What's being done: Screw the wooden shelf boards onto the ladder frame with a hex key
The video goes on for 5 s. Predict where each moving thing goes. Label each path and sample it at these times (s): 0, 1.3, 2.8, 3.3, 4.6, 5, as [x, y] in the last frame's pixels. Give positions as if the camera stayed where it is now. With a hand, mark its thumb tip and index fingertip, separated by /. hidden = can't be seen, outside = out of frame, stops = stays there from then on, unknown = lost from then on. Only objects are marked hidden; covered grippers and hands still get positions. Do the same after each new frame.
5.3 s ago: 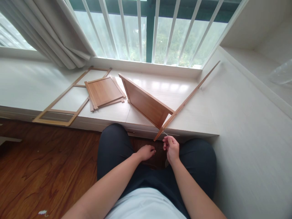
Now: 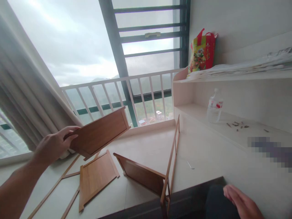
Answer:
wooden shelf board: [101, 133] [160, 137] [158, 132] [155, 133] stops
small metal screw: hidden hidden hidden hidden [227, 121] [190, 132]
left hand: [76, 134]/[77, 129] [145, 129]/[145, 130] [178, 132]/[176, 135] stops
right hand: [221, 182]/[222, 193] [171, 141]/[171, 140] [194, 138]/[191, 136] [237, 128]/[238, 127] [232, 123]/[233, 124] [190, 132]/[189, 133]

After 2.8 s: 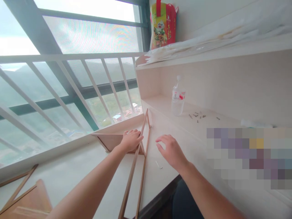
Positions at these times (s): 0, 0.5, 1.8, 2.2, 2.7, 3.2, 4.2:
wooden shelf board: [114, 142] [111, 145] [113, 146] [111, 146] [118, 144] [120, 141] [120, 142]
small metal screw: hidden hidden [190, 116] [153, 137] [143, 139] stops
right hand: [159, 143]/[156, 140] [198, 122]/[199, 121] [194, 119]/[195, 119] [152, 138]/[152, 138] [145, 138]/[146, 138] [144, 139]/[144, 140] [142, 139]/[143, 140]

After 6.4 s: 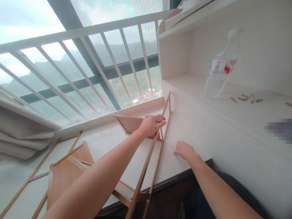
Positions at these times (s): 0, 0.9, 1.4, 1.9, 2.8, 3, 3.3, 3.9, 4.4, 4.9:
small silver hex key: [174, 148] [174, 148] [174, 148] [174, 148] [174, 153] [174, 144] [175, 129] [169, 120] stops
right hand: [175, 152]/[177, 150] outside/[165, 218] unknown

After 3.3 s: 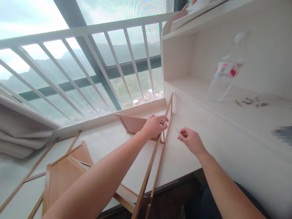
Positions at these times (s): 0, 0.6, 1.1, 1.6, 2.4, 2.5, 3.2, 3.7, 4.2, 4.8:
small silver hex key: [177, 131] [173, 122] [171, 122] [171, 122] [172, 121] [172, 122] [171, 123] [170, 124] [173, 122] [171, 124]
right hand: [179, 135]/[180, 136] [178, 122]/[176, 122] [178, 123]/[174, 123] [175, 122]/[175, 122] [180, 122]/[178, 122] [179, 122]/[177, 123] [179, 124]/[175, 126] [174, 124]/[176, 122] [177, 122]/[180, 121] [176, 126]/[177, 128]

